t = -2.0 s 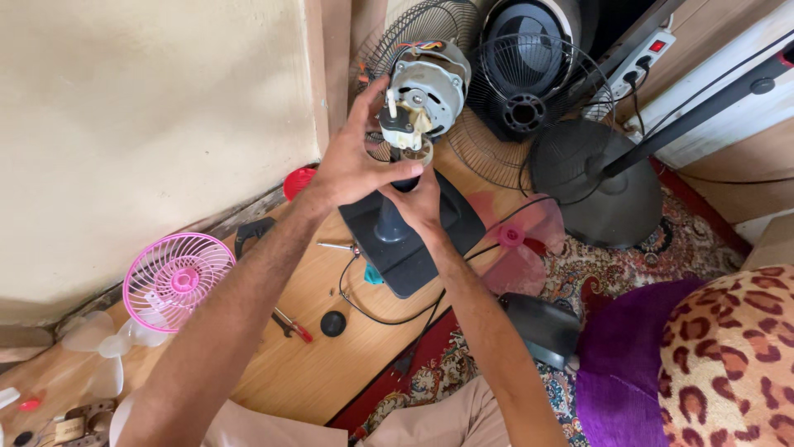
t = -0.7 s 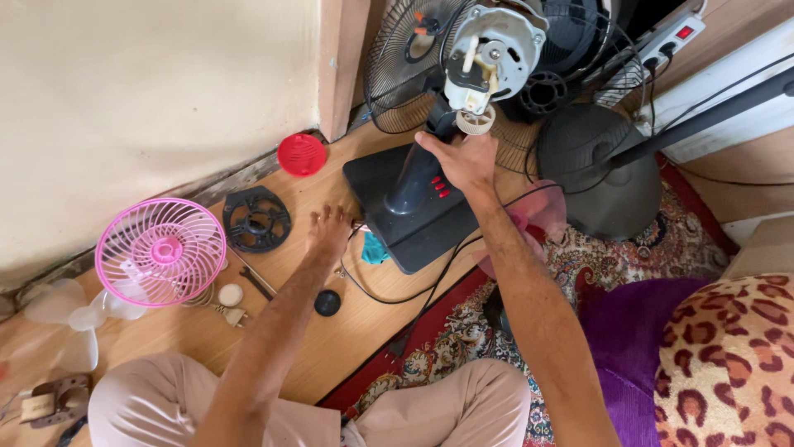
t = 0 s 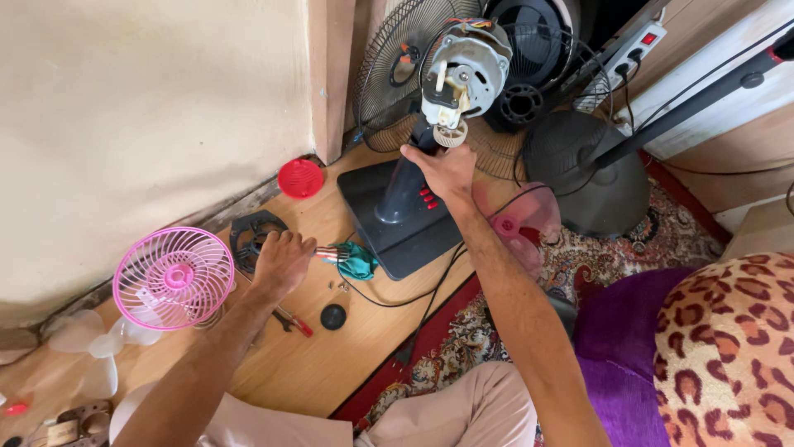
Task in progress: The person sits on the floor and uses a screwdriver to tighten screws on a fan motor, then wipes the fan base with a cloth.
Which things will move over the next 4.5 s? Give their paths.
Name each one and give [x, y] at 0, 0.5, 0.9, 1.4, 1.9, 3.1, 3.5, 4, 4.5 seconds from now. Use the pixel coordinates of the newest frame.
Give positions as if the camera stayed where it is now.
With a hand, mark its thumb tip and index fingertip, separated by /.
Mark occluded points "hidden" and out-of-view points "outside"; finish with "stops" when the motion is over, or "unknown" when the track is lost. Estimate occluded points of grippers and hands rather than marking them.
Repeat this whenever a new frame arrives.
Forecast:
black table fan with exposed motor: [424, 151] [415, 169] [425, 179] [439, 187] [427, 184] [416, 171] [409, 154] [406, 148] [408, 146]
screwdriver with stars-and-stripes handle: [318, 252] [309, 256] [349, 258] [425, 248] [438, 215] [427, 188] [415, 172] [410, 168] [407, 164]
left hand: [307, 256]/[306, 252] [290, 256]/[288, 253] [335, 251]/[328, 245] [405, 233]/[401, 227] [415, 185]/[399, 169] [388, 137]/[364, 117] [377, 111]/[360, 96] [371, 106]/[368, 105] [375, 104]/[370, 101]
right hand: [406, 148]/[426, 147] [393, 166]/[413, 157] [406, 178]/[416, 165] [416, 236]/[407, 226] [431, 230]/[424, 204] [416, 201]/[412, 169] [402, 182]/[398, 150] [400, 175]/[393, 146] [399, 173]/[389, 145]

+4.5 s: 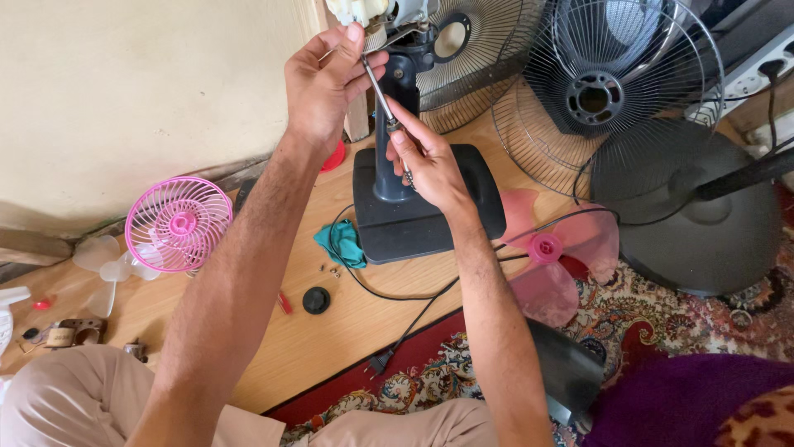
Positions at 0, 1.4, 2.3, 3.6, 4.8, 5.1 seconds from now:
screwdriver with stars-and-stripes handle: [391, 122] [389, 114] [385, 119] [384, 130] [382, 125] [375, 130]
left hand: [352, 33]/[361, 36] [351, 17]/[360, 29] [359, 35]/[365, 39] stops
right hand: [391, 137]/[388, 101] [395, 124]/[385, 92] [386, 132]/[391, 111] [399, 130]/[372, 139] [371, 133]/[387, 123] [376, 132]/[365, 132]

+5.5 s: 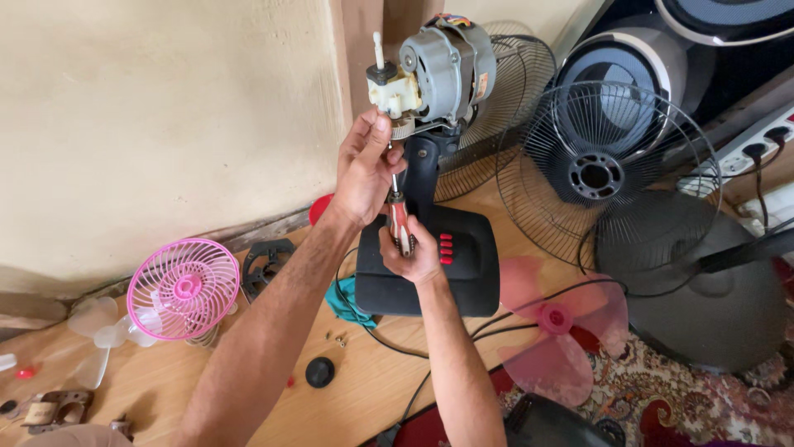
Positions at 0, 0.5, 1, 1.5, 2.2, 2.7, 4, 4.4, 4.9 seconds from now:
black table fan with exposed motor: [419, 171] [422, 165] [427, 168] [422, 169] [414, 174] [404, 182] [401, 217] [406, 217] [404, 225]
screwdriver with stars-and-stripes handle: [396, 199] [406, 187] [401, 191] [410, 186] [500, 184] [524, 57] [499, 101] [504, 105] [505, 113]
left hand: [383, 119]/[388, 115] [381, 111]/[396, 106] [387, 111]/[398, 109] [383, 112]/[400, 103] [382, 122]/[390, 106] [373, 137]/[386, 111] [394, 145]/[406, 150] [398, 144]/[410, 153] [400, 152]/[411, 157]
right hand: [415, 213]/[384, 216] [425, 204]/[399, 204] [420, 205]/[390, 215] [401, 204]/[415, 198] [466, 190]/[475, 201] [480, 74]/[501, 59] [462, 124]/[500, 150] [463, 126]/[501, 155] [467, 136]/[503, 166]

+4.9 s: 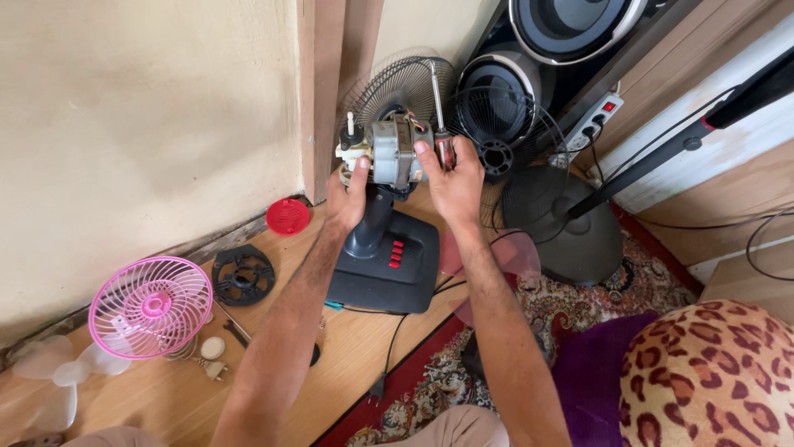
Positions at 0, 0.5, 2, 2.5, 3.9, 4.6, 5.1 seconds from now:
black table fan with exposed motor: [377, 214] [374, 220] [381, 229] [429, 230] [473, 202] [485, 190] [473, 179]
screwdriver with stars-and-stripes handle: [442, 129] [464, 143] [428, 158] [484, 132] [542, 112] [542, 130] [534, 156]
left hand: [364, 160]/[367, 164] [374, 188]/[363, 168] [381, 210]/[375, 190] [438, 211]/[430, 192] [501, 178]/[465, 98] [500, 155]/[466, 108] [490, 131]/[455, 91]
right hand: [421, 145]/[444, 163] [462, 151]/[459, 151] [404, 180]/[453, 142] [457, 145]/[475, 121] [531, 120]/[523, 109] [546, 117]/[524, 122] [541, 154]/[535, 142]

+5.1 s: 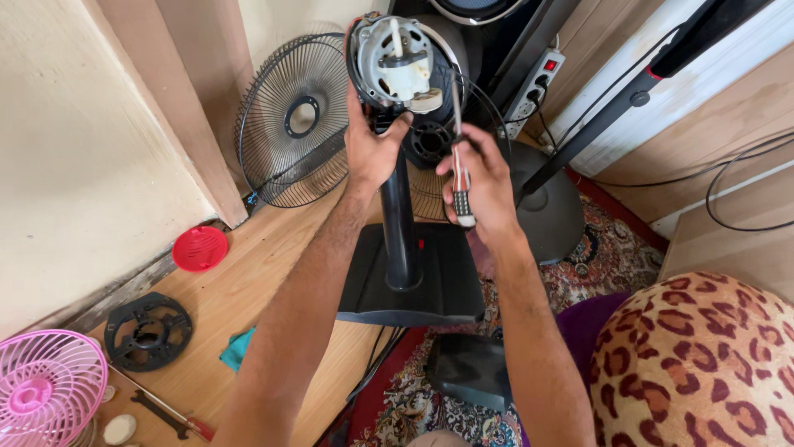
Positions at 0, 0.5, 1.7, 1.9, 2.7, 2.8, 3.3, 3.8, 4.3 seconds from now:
black table fan with exposed motor: [396, 180] [405, 164] [411, 162] [411, 161] [419, 166] [419, 166] [419, 169] [426, 175] [430, 176]
screwdriver with stars-and-stripes handle: [458, 147] [443, 158] [450, 150] [449, 151] [458, 153] [460, 154] [453, 161] [465, 172] [477, 172]
left hand: [405, 118]/[353, 72] [418, 98]/[359, 62] [427, 90]/[364, 63] [426, 92]/[365, 62] [436, 98]/[375, 66] [437, 99]/[374, 65] [437, 102]/[374, 65] [453, 119]/[387, 73] [446, 121]/[388, 74]
right hand: [464, 144]/[457, 128] [447, 163]/[440, 144] [460, 154]/[443, 137] [460, 153]/[436, 142] [450, 163]/[466, 160] [450, 160]/[470, 166] [448, 170]/[451, 163] [455, 172]/[462, 179] [464, 166]/[485, 182]

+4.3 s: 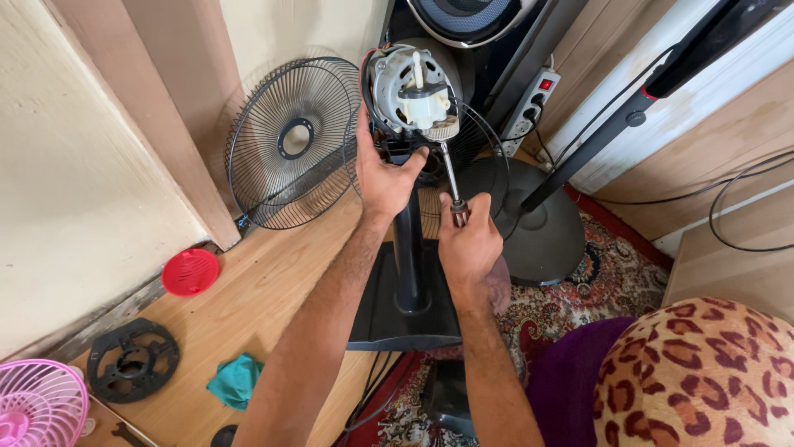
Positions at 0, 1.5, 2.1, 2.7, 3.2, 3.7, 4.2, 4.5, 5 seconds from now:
black table fan with exposed motor: [408, 206] [417, 217] [413, 216] [395, 230] [328, 250] [292, 263] stops
screwdriver with stars-and-stripes handle: [457, 202] [492, 181] [465, 182] [474, 195] [424, 215] [371, 234] [358, 246] [352, 258] [340, 284]
left hand: [424, 150]/[362, 102] [440, 166]/[379, 112] [437, 160]/[366, 123] [418, 183]/[380, 119] [353, 205]/[347, 177] [312, 225]/[310, 194] [313, 224]/[309, 202] [305, 216]/[301, 203] [309, 221]/[300, 201]
right hand: [443, 196]/[466, 214] [464, 157]/[470, 144] [434, 162]/[447, 147] [444, 174]/[442, 163] [396, 199]/[391, 186] [338, 221]/[335, 205] [323, 235]/[323, 215] [320, 247]/[320, 228] [312, 262]/[307, 257]

